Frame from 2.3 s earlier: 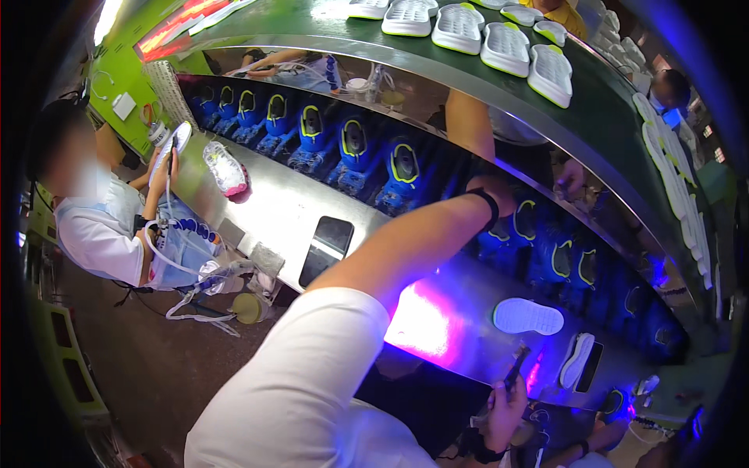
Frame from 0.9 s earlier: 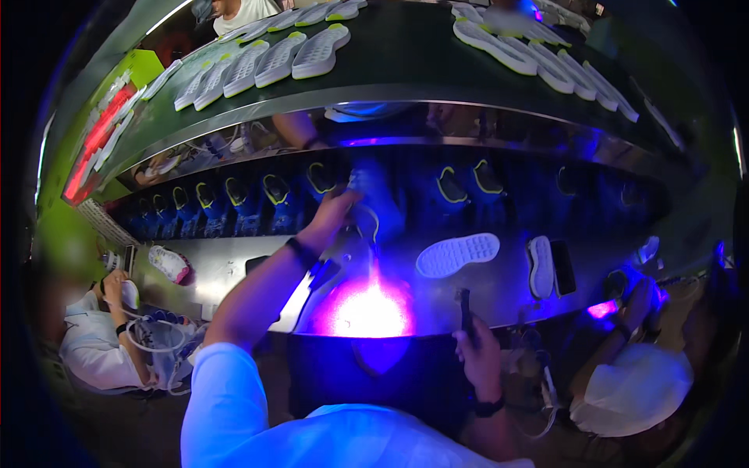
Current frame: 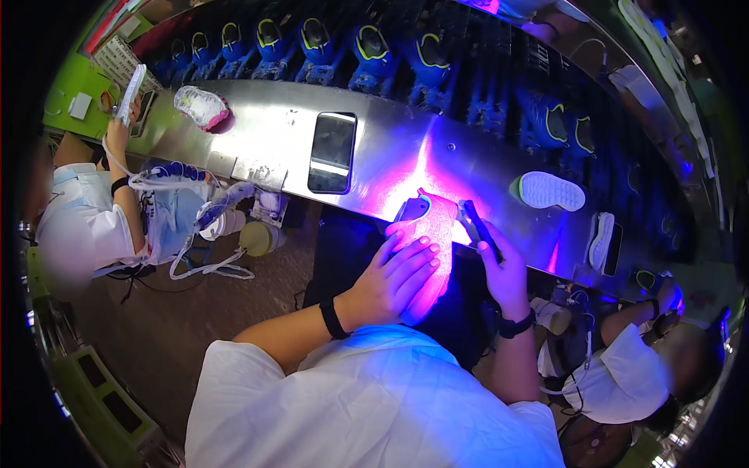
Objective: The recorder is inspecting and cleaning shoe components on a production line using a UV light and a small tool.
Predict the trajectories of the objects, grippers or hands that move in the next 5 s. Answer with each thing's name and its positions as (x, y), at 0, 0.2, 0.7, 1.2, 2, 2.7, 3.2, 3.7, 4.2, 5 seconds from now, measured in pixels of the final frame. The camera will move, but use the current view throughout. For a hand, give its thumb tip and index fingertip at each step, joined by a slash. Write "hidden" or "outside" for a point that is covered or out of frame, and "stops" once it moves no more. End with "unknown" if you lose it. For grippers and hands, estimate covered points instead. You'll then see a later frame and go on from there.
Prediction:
black-handled brush tool with hose: (477, 230) (477, 249) (478, 283) (489, 288) (511, 310) (552, 250) (547, 241) (539, 258) (522, 276) (529, 316)
blue shoe upper with yellow trim: (426, 252) (425, 248) (430, 252) (446, 259) (490, 256) (502, 201) (495, 243) (503, 265) (509, 269) (496, 254)
left hand: (423, 298)/(433, 263) (422, 298)/(434, 266) (423, 295)/(442, 267) (437, 300)/(462, 262) (489, 280)/(505, 232) (505, 238)/(513, 177) (459, 281)/(484, 207) (480, 307)/(487, 230) (499, 274)/(491, 241) (486, 254)/(479, 218)
right hand: (480, 245)/(483, 224) (473, 263)/(477, 243) (472, 299)/(474, 277) (482, 309)/(483, 286) (498, 329)/(502, 304) (541, 271)/(551, 247) (539, 266)/(544, 235) (537, 281)/(541, 251) (519, 294)/(522, 270) (525, 334)/(528, 307)

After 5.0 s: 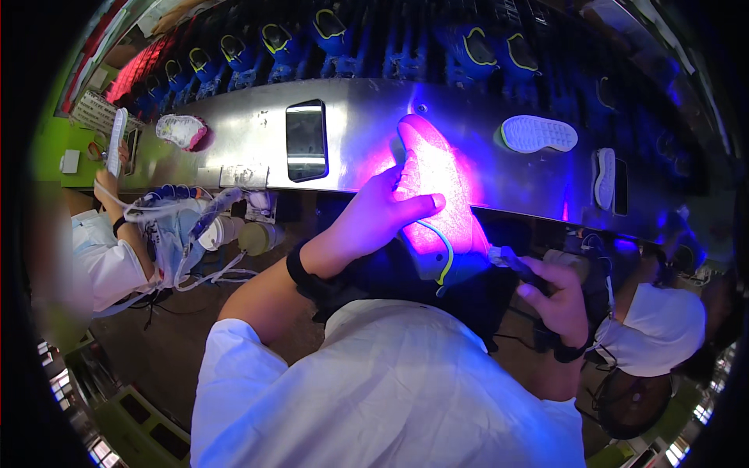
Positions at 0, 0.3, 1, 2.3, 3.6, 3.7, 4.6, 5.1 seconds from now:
black-handled brush tool with hose: (520, 268) (536, 248) (529, 214) (549, 192) (558, 207) (555, 210) (564, 204) (490, 196)
blue shoe upper with yellow trim: (439, 199) (446, 208) (430, 208) (381, 47) (423, 34) stops
blue shoe upper with yellow trim: (474, 53) (474, 53) (474, 53) (474, 53) (524, 62) (530, 61) (499, 187) (443, 226)
left hand: (442, 204)/(437, 170) (432, 187)/(445, 193) (408, 192)/(452, 229) (387, 24)/(368, 18) (498, 33)/(481, 33) (497, 40)/(480, 38) (468, 206)/(487, 161) (449, 269)/(455, 236)
right hand: (518, 289)/(517, 259) (531, 272)/(535, 239) (521, 238)/(523, 202) (539, 213)/(542, 196) (550, 224)/(555, 207) (549, 228)/(554, 211) (556, 224)/(564, 198) (494, 212)/(493, 191)

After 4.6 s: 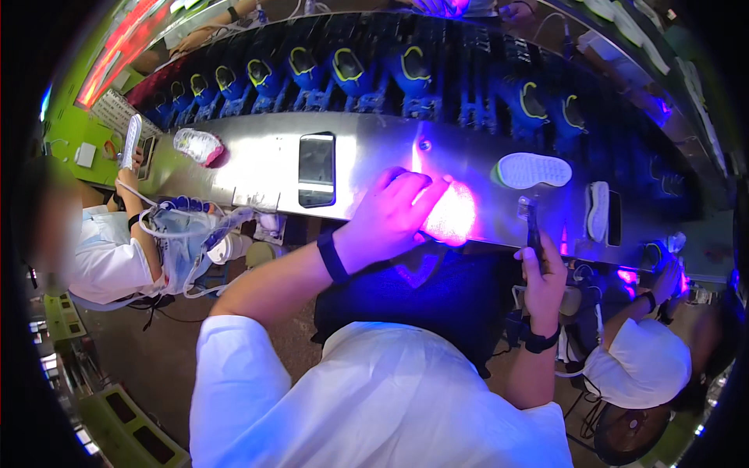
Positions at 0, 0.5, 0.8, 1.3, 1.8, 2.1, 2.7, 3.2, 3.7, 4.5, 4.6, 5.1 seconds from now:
black-handled brush tool with hose: (532, 230) (458, 225) (462, 247) (465, 250) (480, 284) (489, 287) (526, 266) (512, 225) (519, 227) (515, 268) (515, 252) (511, 292)
blue shoe upper with yellow trim: (439, 211) (406, 251) (410, 249) (409, 250) (422, 251) (433, 248) (462, 220) (449, 189) (456, 236) (476, 255) (476, 259) (443, 237)
left hand: (429, 233)/(443, 189) (411, 292)/(416, 261) (409, 291)/(418, 264) (408, 289)/(419, 264) (433, 290)/(444, 247) (450, 287)/(460, 237) (485, 247)/(480, 190) (428, 219)/(442, 159) (445, 287)/(452, 205) (480, 261)/(467, 237) (476, 261)/(460, 235) (446, 235)/(443, 206)
right hand: (524, 250)/(533, 225) (461, 241)/(463, 220) (460, 264)/(462, 245) (464, 264)/(467, 243) (476, 303)/(474, 276) (486, 307)/(483, 280) (516, 288)/(523, 262) (504, 248)/(506, 224) (513, 249)/(517, 212) (509, 285)/(510, 258) (511, 275)/(512, 248) (510, 311)/(506, 283)

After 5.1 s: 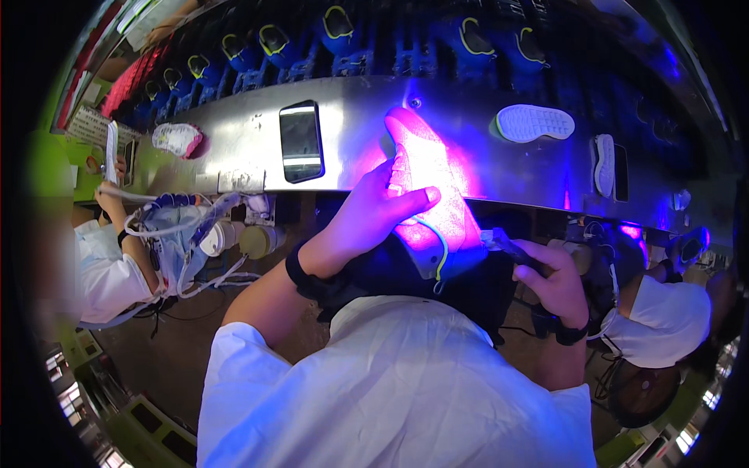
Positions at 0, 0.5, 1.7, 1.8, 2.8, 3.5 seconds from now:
black-handled brush tool with hose: (515, 252) (533, 232) (480, 170) (482, 167) (525, 162) (553, 183)
blue shoe upper with yellow trim: (431, 197) (436, 212) (403, 181) (404, 181) (473, 175) (376, 55)
left hand: (435, 194)/(431, 163) (413, 179)/(436, 191) (395, 193)/(405, 152) (398, 196)/(403, 145) (483, 187)/(473, 140) (384, 21)/(372, 24)
right hand: (515, 273)/(508, 242) (533, 255)/(534, 221) (482, 191)/(484, 164) (484, 191)/(486, 165) (523, 179)/(525, 154) (546, 200)/(547, 184)

